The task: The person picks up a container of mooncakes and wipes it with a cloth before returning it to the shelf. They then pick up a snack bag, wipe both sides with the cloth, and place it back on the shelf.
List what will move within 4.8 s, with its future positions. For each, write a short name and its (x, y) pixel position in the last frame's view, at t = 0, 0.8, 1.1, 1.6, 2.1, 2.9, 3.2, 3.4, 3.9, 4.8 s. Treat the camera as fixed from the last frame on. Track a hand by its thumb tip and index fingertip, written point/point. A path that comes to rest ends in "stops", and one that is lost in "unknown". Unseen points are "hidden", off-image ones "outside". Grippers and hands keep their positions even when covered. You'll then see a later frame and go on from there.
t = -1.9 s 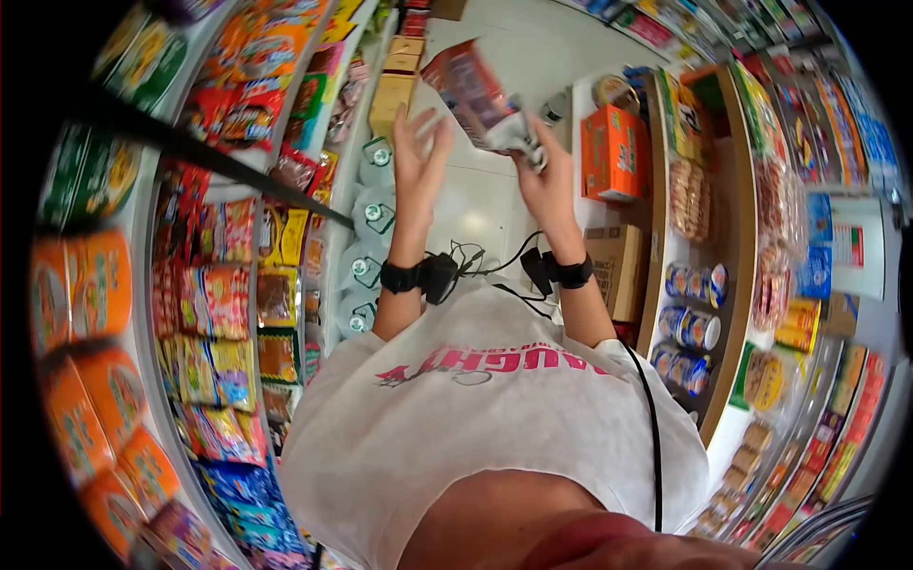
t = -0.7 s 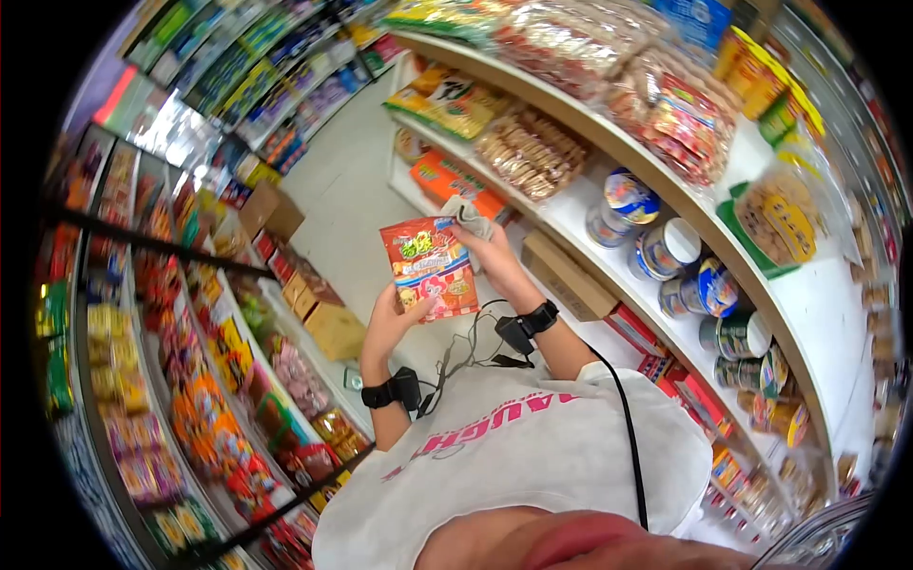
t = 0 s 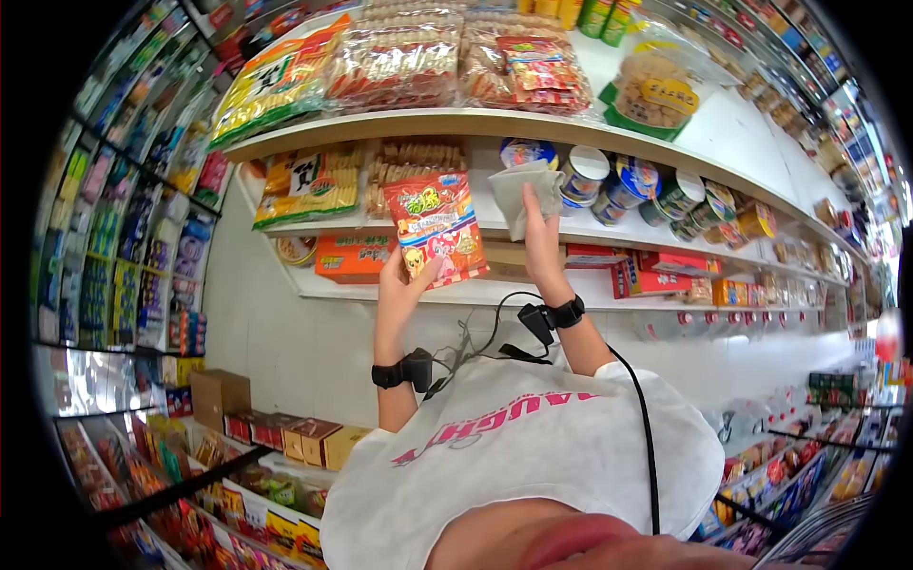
grey cloth: (522, 192) (575, 108) (557, 76) (543, 70) (453, 159) (393, 426) (452, 525) (495, 555) outside outside
red cartoon snack bag: (437, 228) (525, 69) (532, 59) (546, 53) (533, 63) stops
left hand: (440, 260)/(432, 240) (549, 86)/(542, 73) (529, 65)/(510, 43) (399, 150)/(396, 137) (266, 382)/(268, 328) outside outside outside outside outside
right hand: (522, 192)/(522, 182) (572, 127)/(589, 81) (562, 94)/(564, 57) (553, 80)/(555, 47) (471, 131)/(453, 132) (369, 417)/(364, 424) (433, 536)/(434, 537) outside outside outside

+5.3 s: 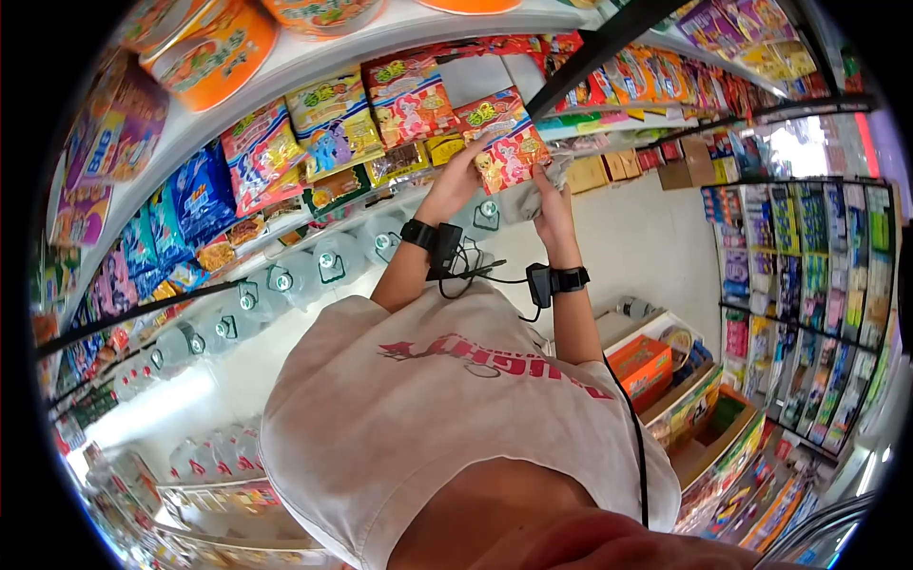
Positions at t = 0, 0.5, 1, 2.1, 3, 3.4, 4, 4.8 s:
grey cloth: (544, 185) (593, 235) (638, 296) (672, 445) (674, 373) (651, 392) (667, 453) (633, 506)
red cartoon snack bag: (502, 140) (533, 179) (605, 270) (659, 420) (654, 351) (652, 357) (660, 444) (667, 489)
left hand: (483, 137)/(498, 134) (528, 167)/(537, 161) (617, 272)/(623, 262) (677, 409)/(677, 404) (673, 345)/(674, 341) (663, 337)/(670, 319) (683, 438)/(670, 440) (668, 493)/(671, 485)
right hand: (538, 165)/(536, 160) (598, 223)/(591, 219) (633, 295)/(627, 283) (676, 441)/(676, 436) (674, 366)/(663, 354) (655, 380)/(651, 376) (667, 452)/(675, 457) (642, 508)/(642, 494)

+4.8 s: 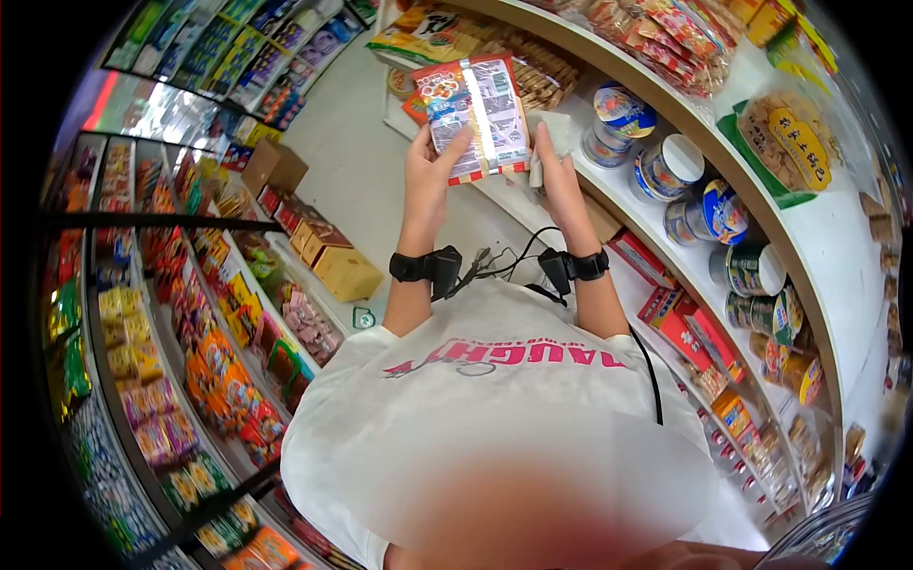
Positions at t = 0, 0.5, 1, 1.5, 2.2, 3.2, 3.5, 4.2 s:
grey cloth: (551, 140) (483, 102) (554, 103) (699, 81) (726, 41) (314, 296) (301, 341) (318, 426)
red cartoon snack bag: (472, 120) (474, 69) (518, 80) (660, 28) (669, 17) stops
left hand: (467, 130)/(461, 117) (437, 83)/(435, 65) (456, 47)/(493, 55) (630, 28)/outside (632, 4)/outside (293, 429)/(288, 421) (318, 465)/(311, 461) (353, 514)/(349, 513)
right hand: (542, 128)/(528, 128) (466, 114)/(486, 87) (526, 94)/(534, 96) (673, 62)/(693, 64) (708, 41)/(738, 29) (295, 276)/(296, 270) (278, 328)/(283, 325) (292, 429)/(302, 431)

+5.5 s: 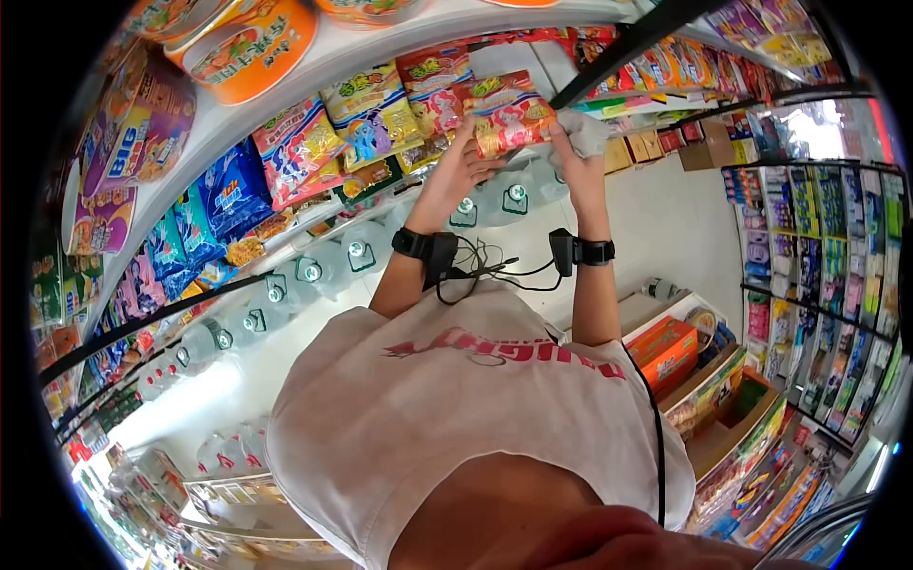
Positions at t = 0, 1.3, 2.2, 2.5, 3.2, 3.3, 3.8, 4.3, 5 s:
grey cloth: (579, 138) (724, 360) (708, 309) (714, 311) (714, 351) (726, 365) (717, 436) (701, 474) (707, 468)
red cartoon snack bag: (508, 114) (705, 365) (714, 276) (698, 272) (723, 335) (723, 351) (703, 414) (692, 441) (711, 444)
left hand: (468, 121)/(492, 130) (717, 353)/(714, 339) (709, 245)/(718, 260) (702, 228)/(712, 247) (731, 326)/(727, 327) (728, 342)/(721, 346) (715, 430)/(723, 419) (704, 458)/(709, 449) (731, 450)/(730, 448)
right hand: (552, 128)/(553, 128) (732, 366)/(737, 344) (685, 310)/(709, 288) (703, 305)/(699, 286) (710, 349)/(724, 338) (723, 364)/(736, 353) (720, 433)/(721, 425) (701, 476)/(703, 471) (710, 461)/(709, 461)

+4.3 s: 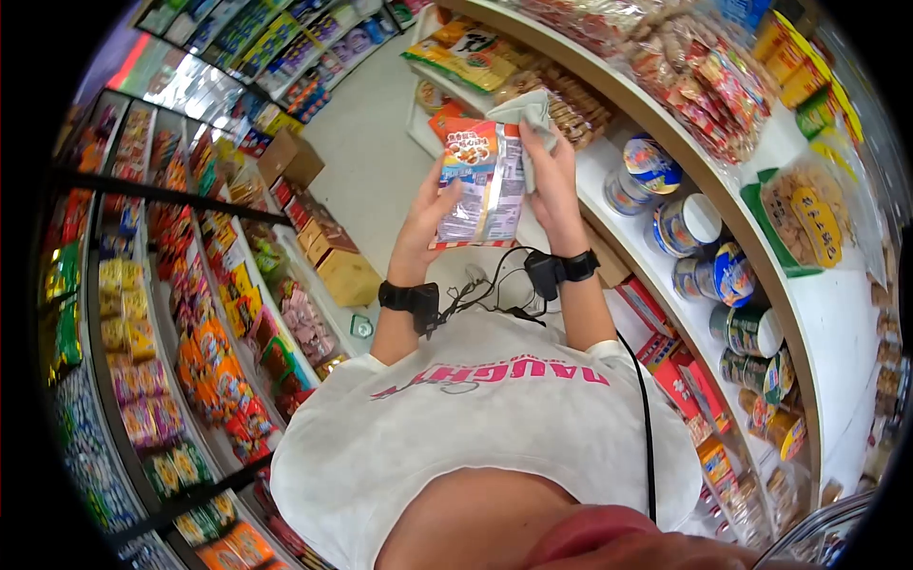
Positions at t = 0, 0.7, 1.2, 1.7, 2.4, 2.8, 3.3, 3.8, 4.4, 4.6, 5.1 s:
grey cloth: (526, 121) (514, 108) (530, 98) (489, 82) (728, 134) (789, 125) (782, 138) (675, 88) (363, 180) (340, 184) (322, 270)
red cartoon snack bag: (478, 182) (505, 109) (546, 92) (550, 72) (691, 77) (734, 63) (713, 68) stops
left hand: (467, 184)/(464, 155) (451, 87)/(460, 77) (464, 82)/(455, 50) (492, 66)/(519, 63) (675, 63)/(675, 33) (733, 58)/(727, 29) (704, 45)/(692, 24) (436, 21)/(503, 7) (242, 337)/(247, 312) (257, 376)/(256, 359) (330, 500)/(325, 488)
right hand: (527, 129)/(522, 116) (495, 115)/(503, 106) (510, 110)/(529, 88) (478, 95)/(500, 56) (717, 114)/(718, 114) (778, 119)/(792, 117) (771, 140)/(797, 136) (704, 102)/(689, 84) (367, 153)/(358, 152) (341, 157)/(330, 164) (307, 256)/(307, 265)

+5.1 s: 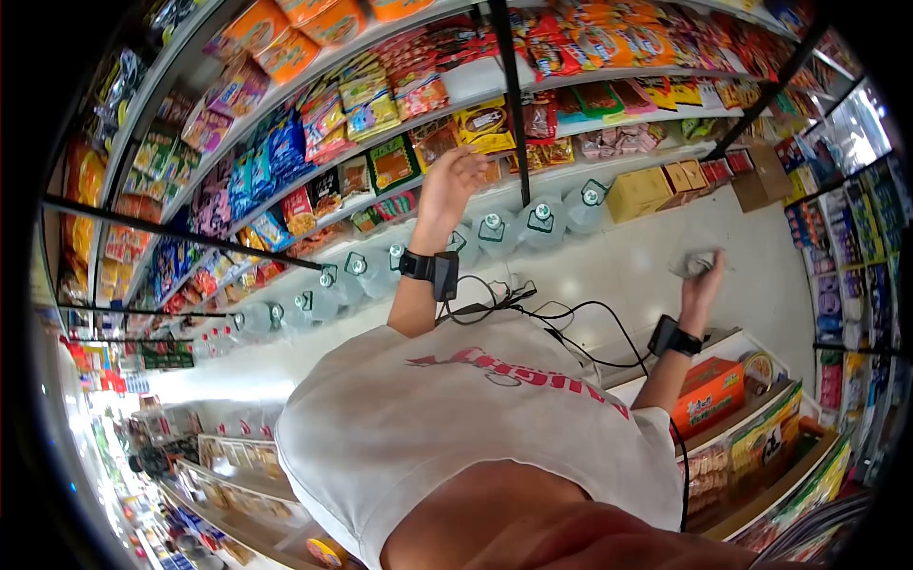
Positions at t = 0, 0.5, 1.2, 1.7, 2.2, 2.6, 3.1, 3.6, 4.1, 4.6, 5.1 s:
grey cloth: (698, 254) (520, 140) (458, 118) (475, 101) (491, 119) (532, 122) (570, 163) (690, 324) (675, 369) (708, 328) (701, 256)
red cartoon snack bag: (421, 94) (421, 94) (421, 94) (449, 91) (452, 103) (497, 119) (572, 150) (642, 298) (691, 317) (729, 283) (696, 230)
left hand: (456, 151)/(472, 148) (404, 138)/(412, 136) (413, 117)/(421, 117) (421, 115)/(429, 119) (435, 93)/(447, 93) (485, 113)/(503, 111) (562, 144)/(594, 133) (666, 259)/(671, 282) (722, 273)/(720, 294) (718, 286)/(734, 234) (713, 210)/(716, 231)
right hand: (718, 250)/(709, 241) (528, 119)/(519, 122) (459, 98)/(453, 104) (456, 95)/(471, 99) (479, 108)/(487, 114) (525, 106)/(524, 113) (558, 179)/(589, 151) (692, 314)/(688, 298) (683, 357)/(694, 353) (709, 312)/(716, 316) (697, 246)/(710, 254)

